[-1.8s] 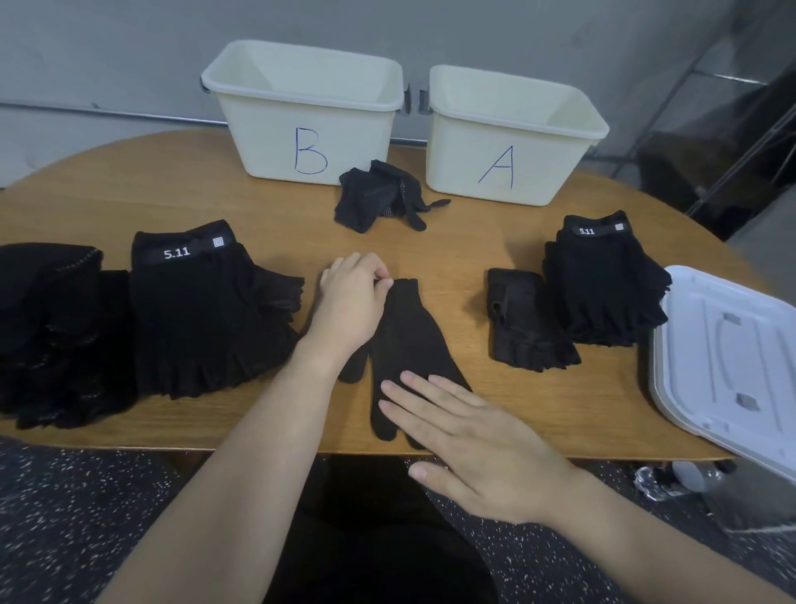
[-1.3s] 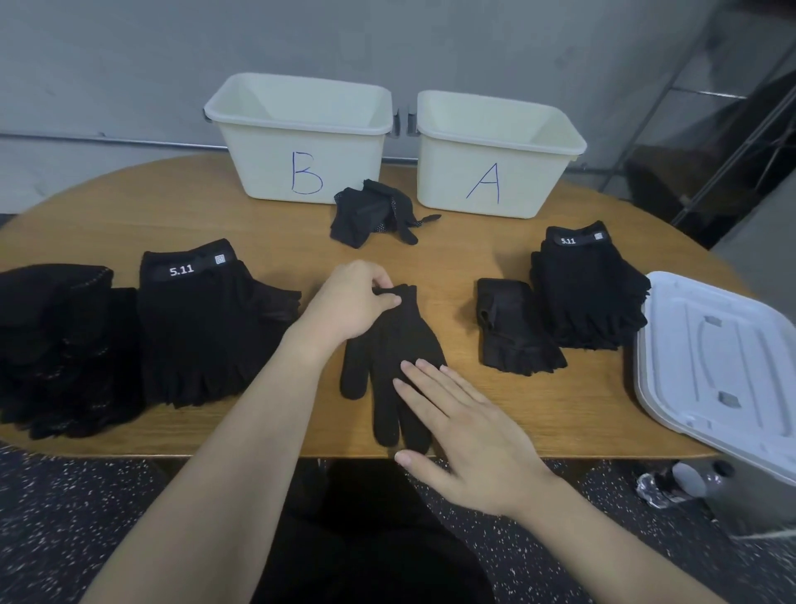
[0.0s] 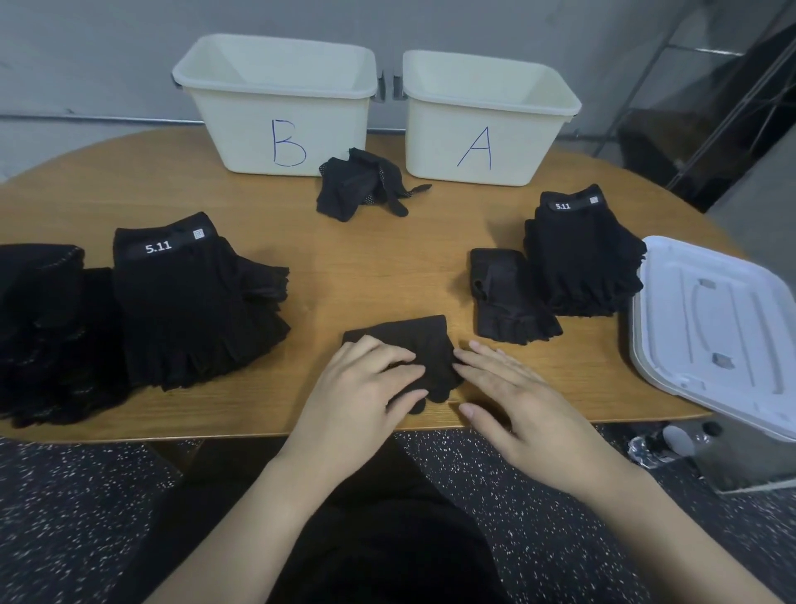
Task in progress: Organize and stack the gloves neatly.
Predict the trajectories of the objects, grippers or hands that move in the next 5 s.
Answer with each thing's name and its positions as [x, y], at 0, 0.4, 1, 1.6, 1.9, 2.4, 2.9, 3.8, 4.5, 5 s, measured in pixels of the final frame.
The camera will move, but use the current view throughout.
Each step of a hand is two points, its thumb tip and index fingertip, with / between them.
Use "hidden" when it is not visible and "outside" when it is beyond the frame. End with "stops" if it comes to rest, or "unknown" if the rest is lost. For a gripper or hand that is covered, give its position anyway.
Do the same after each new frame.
pair of black full-finger gloves: [408, 355] [415, 359] [400, 360] [415, 371] [402, 364] [218, 349] outside [17, 304] [32, 323] [16, 304]
left hand: [420, 393]/[417, 370] [405, 362]/[403, 315] [385, 350]/[375, 313] [407, 347]/[396, 344] [393, 339]/[388, 334] [137, 373]/[139, 331] outside outside outside outside
right hand: [462, 403]/[453, 360] [431, 359]/[418, 318] [429, 369]/[435, 316] [432, 377]/[430, 303] [421, 352]/[413, 326] [208, 308]/[202, 308] outside [11, 224]/[42, 204] outside outside

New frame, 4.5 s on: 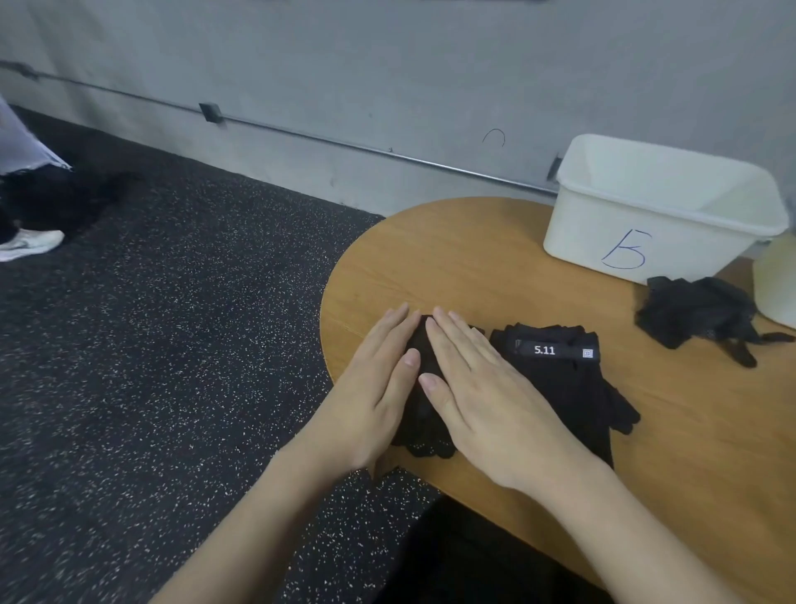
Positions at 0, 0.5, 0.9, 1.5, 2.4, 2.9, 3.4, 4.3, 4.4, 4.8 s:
pair of black full-finger gloves: [423, 367] [435, 359] [422, 335] stops
black glove with white grip dots: hidden hidden hidden hidden [755, 366] outside outside outside outside [762, 584]
black fingerless 5.11 glove: hidden hidden hidden hidden [679, 349] [705, 406] [716, 445] [703, 421] stops
black glove with white grip dots: hidden hidden hidden hidden hidden [761, 374] outside outside stops
left hand: [415, 352]/[416, 311] [431, 346]/[416, 294] [736, 432]/[749, 339] [728, 348]/[702, 293] [681, 391]/[687, 360] [709, 470]/[707, 450] [683, 492]/[693, 473] [767, 603]/outside [753, 594]/[743, 586] [732, 586]/[725, 543]
right hand: [424, 372]/[428, 309] [456, 359]/[461, 287] [795, 419]/[767, 356] [784, 353]/outside [757, 379]/[761, 411] outside outside outside outside outside

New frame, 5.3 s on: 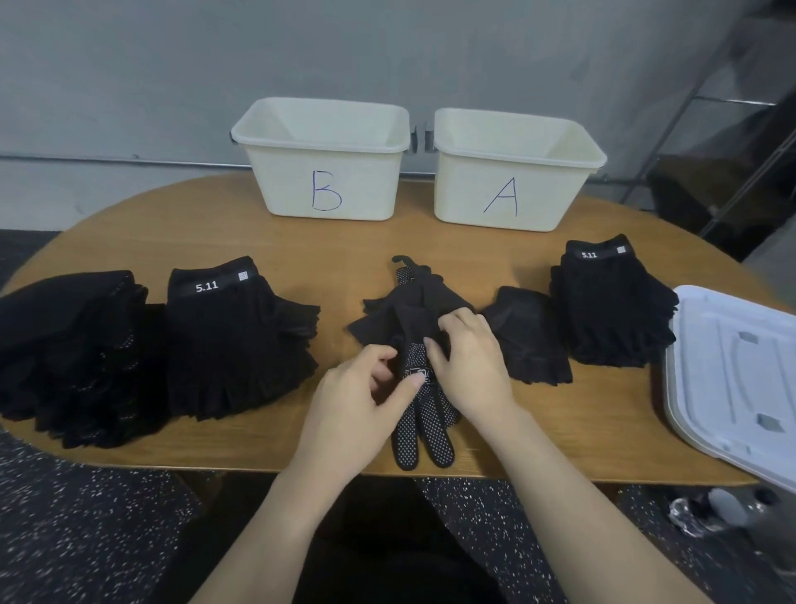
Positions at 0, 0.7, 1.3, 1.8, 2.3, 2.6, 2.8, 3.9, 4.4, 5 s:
black glove with white grip dots: [419, 380] [404, 386] [411, 403] [414, 424] [411, 420] [402, 418] [400, 421] [407, 428] [410, 389] [410, 389]
black fingerless 5.11 glove: [405, 309] [405, 309] [405, 309] [405, 309] [405, 309] [405, 309] [405, 309] [405, 309] [388, 295] [391, 272]
left hand: [419, 374]/[397, 347] [391, 365]/[384, 374] [394, 354]/[392, 390] [394, 386]/[394, 394] [409, 422]/[419, 381] [393, 420]/[390, 380] [392, 453]/[368, 442] [410, 416]/[412, 360] [400, 383]/[392, 330] [394, 386]/[389, 332]
right hand: [431, 339]/[441, 335] [426, 353]/[434, 346] [461, 355]/[453, 366] [443, 376]/[447, 390] [434, 398]/[434, 363] [422, 430]/[421, 375] [425, 428]/[424, 375] [420, 402]/[420, 353] [410, 315]/[398, 290] [439, 261]/[427, 262]

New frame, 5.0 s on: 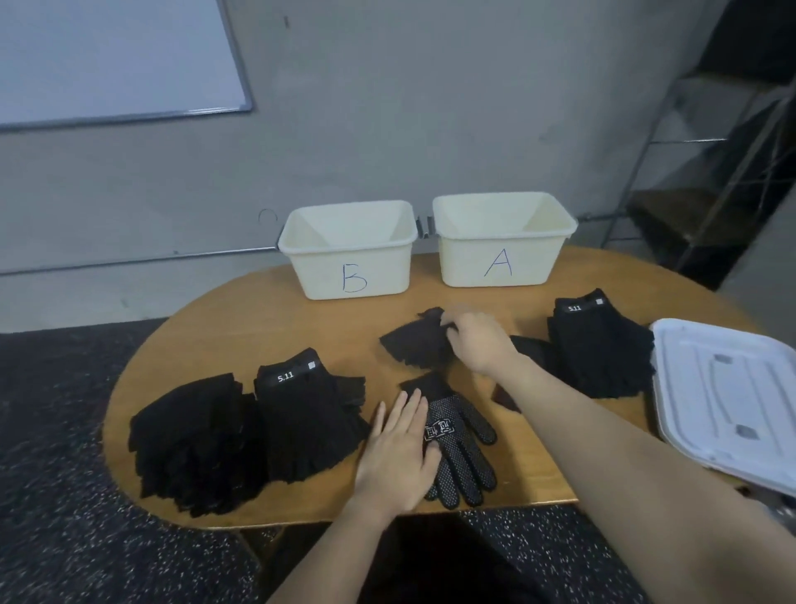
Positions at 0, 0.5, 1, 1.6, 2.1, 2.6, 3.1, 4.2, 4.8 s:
black fingerless 5.11 glove: [418, 340] [422, 303] [433, 293] [396, 273] [480, 354] [529, 378] [546, 379] [529, 395] [532, 391]
black glove with white grip dots: [431, 360] [431, 360] [431, 360] [431, 365] [447, 362] [466, 358] stops
left hand: [435, 436]/[424, 391] [425, 394]/[396, 361] [427, 316]/[432, 312] [393, 275]/[399, 268] [481, 360]/[486, 350] [508, 430]/[512, 389] [534, 363]/[528, 368] [515, 361]/[490, 380] [503, 360]/[494, 368]
right hand: [456, 329]/[446, 330] [453, 292]/[450, 305] [462, 301]/[454, 314] [435, 387]/[435, 385] [512, 365]/[490, 368] [557, 394]/[548, 388] [596, 389]/[583, 377] [555, 422]/[555, 414] [555, 394]/[560, 399]

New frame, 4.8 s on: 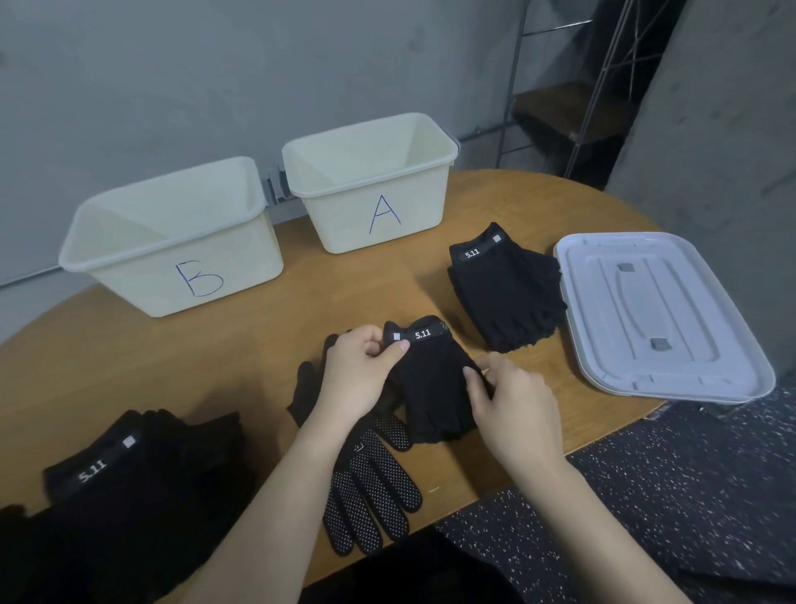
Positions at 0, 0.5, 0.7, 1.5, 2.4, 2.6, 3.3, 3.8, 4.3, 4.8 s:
black fingerless 5.11 glove: [435, 384] [431, 383] [419, 376] [417, 383] [418, 391] [407, 388] [462, 349] [519, 271] [511, 274] [527, 279]
black fingerless 5.11 glove: hidden hidden hidden hidden [424, 395] [414, 391] [461, 356] [515, 282] [507, 284] hidden
left hand: [404, 340]/[395, 352] [395, 335]/[390, 337] [399, 336]/[396, 333] [409, 345]/[400, 348] [397, 319]/[378, 274] [392, 316]/[386, 313] [427, 280]/[427, 283] [475, 230]/[471, 234] [466, 234]/[450, 238] [520, 281]/[509, 230]
right hand: [468, 366]/[474, 369] [456, 376]/[466, 364] [414, 391]/[419, 352] [400, 406]/[416, 348] [438, 343]/[418, 338] [436, 341]/[405, 334] [520, 321]/[486, 330] [564, 232]/[540, 238] [547, 237]/[529, 244] [549, 238]/[535, 242]

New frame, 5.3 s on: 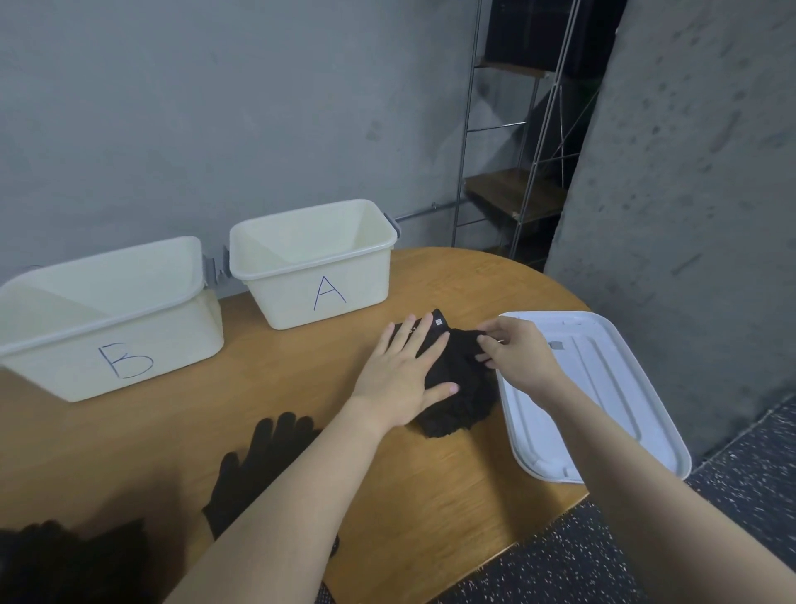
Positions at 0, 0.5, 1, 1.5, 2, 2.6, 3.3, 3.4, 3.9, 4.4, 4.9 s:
black glove with white grip dots: [255, 467] [255, 467] [255, 467] [247, 513] [248, 514] [237, 516] [266, 536] [240, 562] outside outside outside
left hand: [455, 382]/[445, 330] [452, 378]/[462, 328] [245, 542]/[224, 467] outside/[223, 571] outside/[214, 576] outside/[195, 578] outside/[193, 547] [187, 603]/[189, 516] [181, 568]/[215, 532] [191, 587]/[229, 585] [202, 593]/[241, 591]
right hand: [484, 334]/[477, 332] [514, 340]/[510, 330] [331, 472]/[330, 468] [263, 593]/[235, 532] [265, 513]/[258, 518] [277, 492]/[274, 513] [270, 441]/[264, 470] [246, 461]/[237, 489] [226, 455]/[223, 441] [238, 533]/[248, 551] [250, 514]/[266, 535]

